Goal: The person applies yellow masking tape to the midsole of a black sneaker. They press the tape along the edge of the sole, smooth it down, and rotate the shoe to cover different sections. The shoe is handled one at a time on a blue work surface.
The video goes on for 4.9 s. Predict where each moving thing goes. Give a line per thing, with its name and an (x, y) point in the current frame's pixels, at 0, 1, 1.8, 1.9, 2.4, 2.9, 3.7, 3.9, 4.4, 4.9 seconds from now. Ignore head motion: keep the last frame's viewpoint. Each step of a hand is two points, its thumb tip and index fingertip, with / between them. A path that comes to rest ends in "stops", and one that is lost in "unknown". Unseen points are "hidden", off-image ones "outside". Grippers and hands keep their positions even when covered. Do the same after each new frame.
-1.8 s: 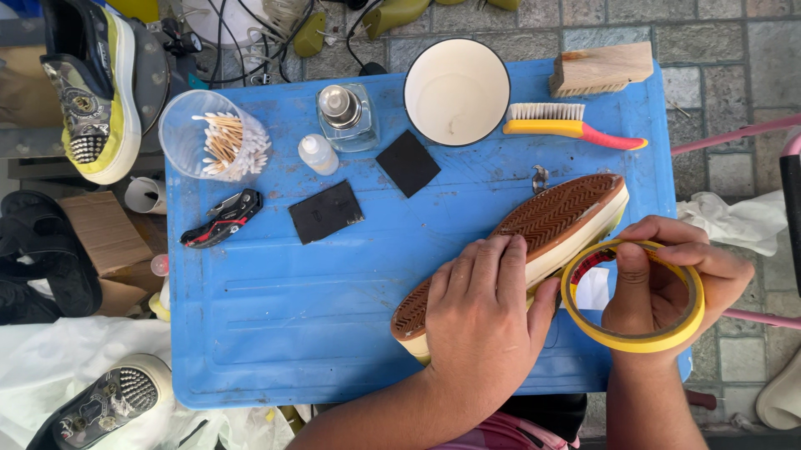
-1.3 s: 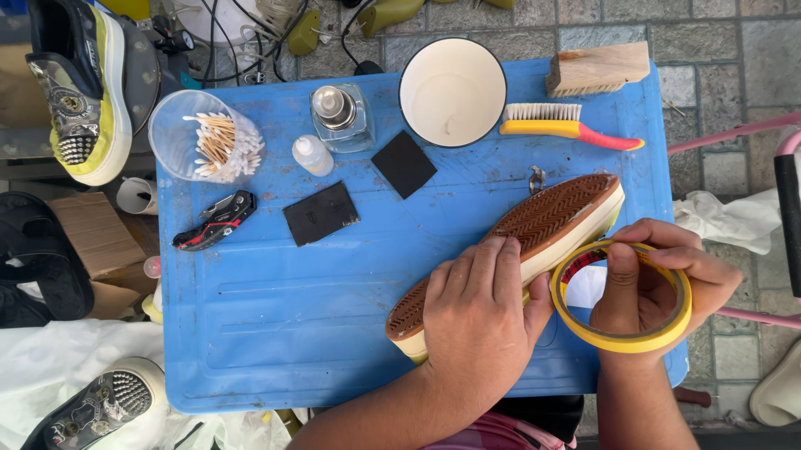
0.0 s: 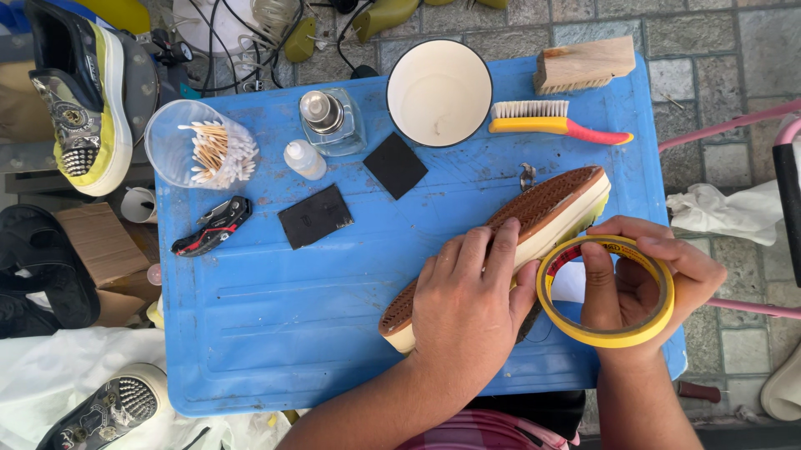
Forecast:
yellow masking tape roll: (606, 291) (621, 269) (623, 270) (623, 270) (623, 271) (624, 270) (622, 277) (624, 273) (638, 264) (628, 262)
left hand: (531, 267)/(510, 220) (530, 271)/(505, 226) (550, 281)/(505, 230) (551, 280)/(506, 229) (543, 271)/(508, 230) (546, 265)/(519, 212) (545, 258)/(515, 222) (545, 256)/(515, 223) (538, 261)/(510, 255) (557, 237)/(531, 207)
right hand: (586, 247)/(654, 251) (619, 234)/(675, 241) (624, 230)/(676, 244) (622, 231)/(676, 243) (622, 233)/(675, 245) (608, 236)/(676, 243) (597, 233)/(677, 242) (601, 234)/(676, 240) (620, 224)/(685, 238) (602, 230)/(661, 228)

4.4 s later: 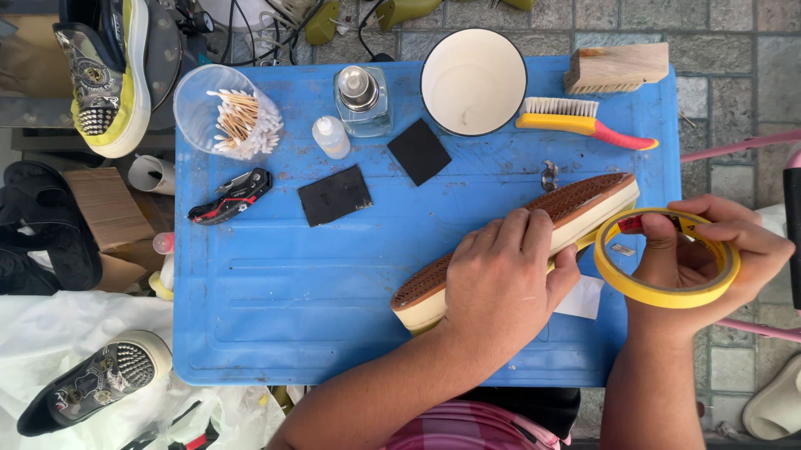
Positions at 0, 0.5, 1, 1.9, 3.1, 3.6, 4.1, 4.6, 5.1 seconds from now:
black sneaker with white stripes and brown sole: (516, 256) (518, 254) (520, 250) (534, 247) stops
yellow masking tape roll: (666, 257) (651, 250) (652, 244) (628, 328) (580, 339) stops
left hand: (564, 249)/(537, 241) (586, 225)/(562, 195) (585, 214)/(555, 201) (590, 213)/(562, 195) (535, 251)/(532, 200) (533, 251)/(533, 197) stops
right hand: (646, 220)/(711, 238) (629, 224)/(690, 224) (617, 290)/(674, 257) (610, 384)/(671, 356) (590, 217)/(605, 222) (587, 218)/(603, 223) (611, 209)/(642, 192) (574, 212)/(618, 185) (586, 241)/(599, 212)

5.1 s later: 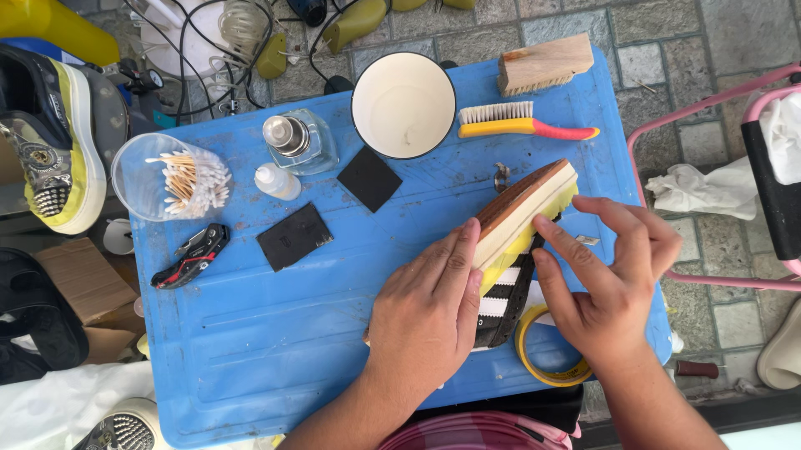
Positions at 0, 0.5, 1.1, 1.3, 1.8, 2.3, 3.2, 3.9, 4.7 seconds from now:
black sneaker with white stripes and brown sole: (483, 267) (485, 267) (482, 269) (482, 269) (482, 276) (476, 287) (471, 286) (400, 309) (382, 300)
yellow masking tape roll: (556, 346) (556, 346) (556, 346) (556, 346) (556, 346) (556, 346) (556, 346) (562, 195) (540, 192)
left hand: (476, 274)/(469, 220) (476, 274)/(469, 220) (473, 276)/(466, 219) (471, 276)/(467, 219) (467, 279)/(467, 220) (410, 302)/(414, 253) (446, 360)/(445, 282) (320, 344)/(345, 261) (393, 380)/(368, 343)
right hand: (538, 253)/(542, 224) (519, 278)/(533, 229) (528, 285)/(534, 241) (513, 285)/(526, 240) (525, 265)/(545, 220) (487, 322)/(491, 275) (550, 420)/(558, 356) (564, 247)/(567, 228) (589, 261)/(596, 250)

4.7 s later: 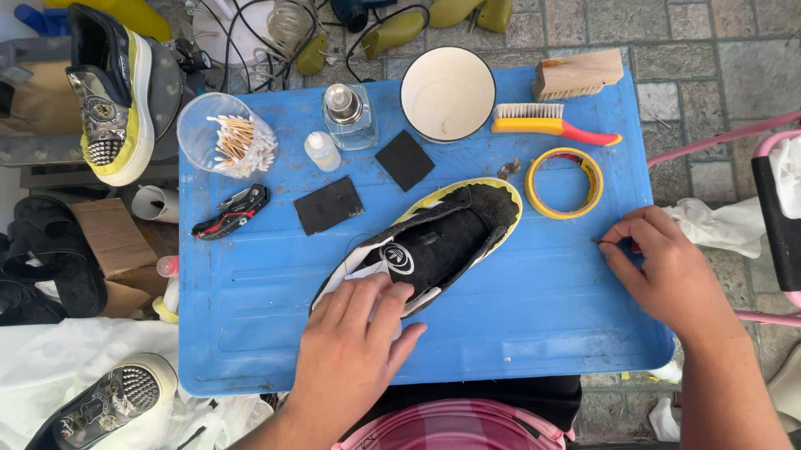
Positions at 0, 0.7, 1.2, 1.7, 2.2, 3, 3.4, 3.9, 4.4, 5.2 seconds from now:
black sneaker with white stripes and brown sole: (419, 254) (415, 257) (412, 247) (419, 262) (410, 271) (406, 269) (401, 273) stops
small metal razor blade: (601, 241) (574, 249) (577, 229) hidden hidden (489, 261) (460, 260) (455, 261) (465, 260) (464, 255)
left hand: (420, 332)/(403, 291) (354, 271)/(357, 209) (380, 293)/(413, 262) (378, 317)/(410, 271) (469, 259)/(456, 222) (447, 268)/(457, 224) (437, 268)/(457, 223) (431, 271)/(453, 220) (428, 268)/(454, 221) (432, 263)/(455, 221)
right hand: (605, 250)/(612, 240) (582, 259)/(588, 254) (595, 232)/(602, 221) (542, 220)/(544, 214) (529, 243)/(542, 235) (497, 259)/(507, 253) (476, 265)/(471, 255) (480, 280)/(466, 263) (476, 269)/(474, 253) (477, 274)/(474, 250)

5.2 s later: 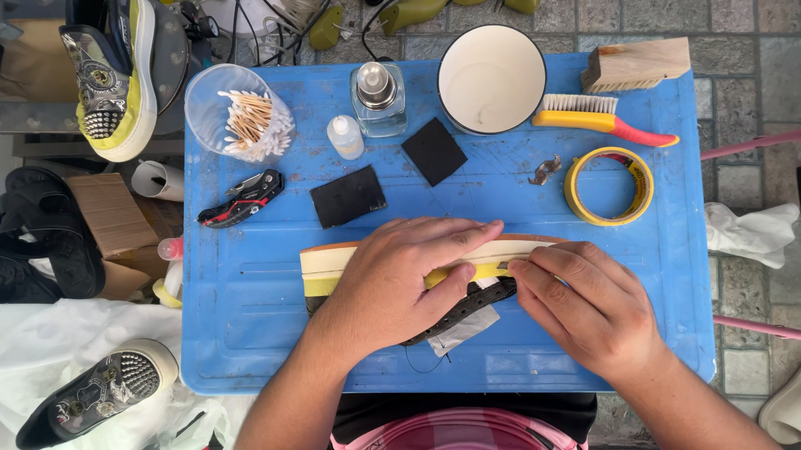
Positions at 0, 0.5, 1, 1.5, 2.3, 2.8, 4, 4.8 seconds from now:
black sneaker with white stripes and brown sole: (432, 284) (428, 285) (423, 284) (423, 285) (437, 284) (443, 283) (442, 282) (450, 280)
small metal razor blade: (504, 264) (500, 262) (497, 265) (491, 268) (530, 273) (528, 274) (538, 270) (548, 273)
left hand: (471, 272)/(502, 226) (469, 270)/(500, 225) (466, 264)/(496, 224) (466, 265)/(496, 226) (503, 272)/(492, 233) (501, 278)/(497, 221) (495, 275)/(504, 215) (512, 276)/(505, 222)
right hand: (516, 284)/(519, 260) (514, 275)/(515, 254) (515, 282)/(512, 260) (504, 282)/(506, 263) (541, 277)/(550, 271) (538, 279)/(546, 270) (544, 280)/(556, 267) (555, 278)/(568, 271)

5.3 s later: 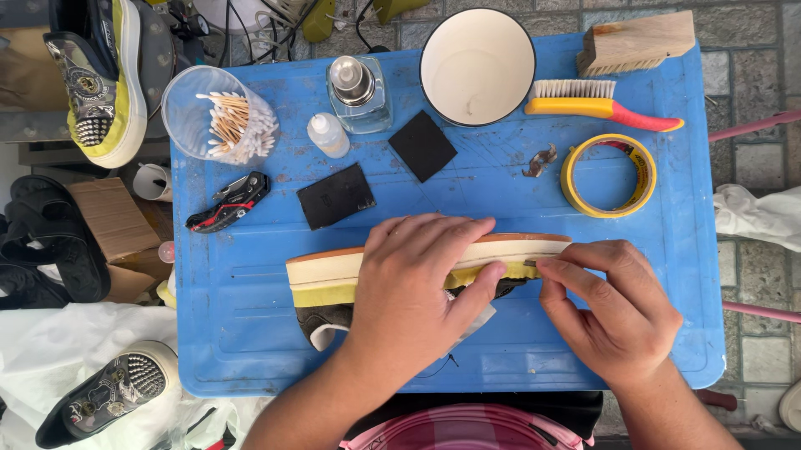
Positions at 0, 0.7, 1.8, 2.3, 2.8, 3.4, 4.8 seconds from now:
small metal razor blade: (531, 262) (538, 261) (550, 253) (548, 254) (547, 254) (543, 258) (552, 254)
left hand: (500, 268)/(487, 226) (501, 264)/(497, 223) (502, 258)/(496, 217) stops
right hand: (545, 268)/(552, 259) (545, 268)/(556, 257) (562, 261)/(569, 250) (561, 260)/(566, 249) (556, 261)/(562, 250) (554, 265)/(562, 255) (558, 262)/(571, 251)

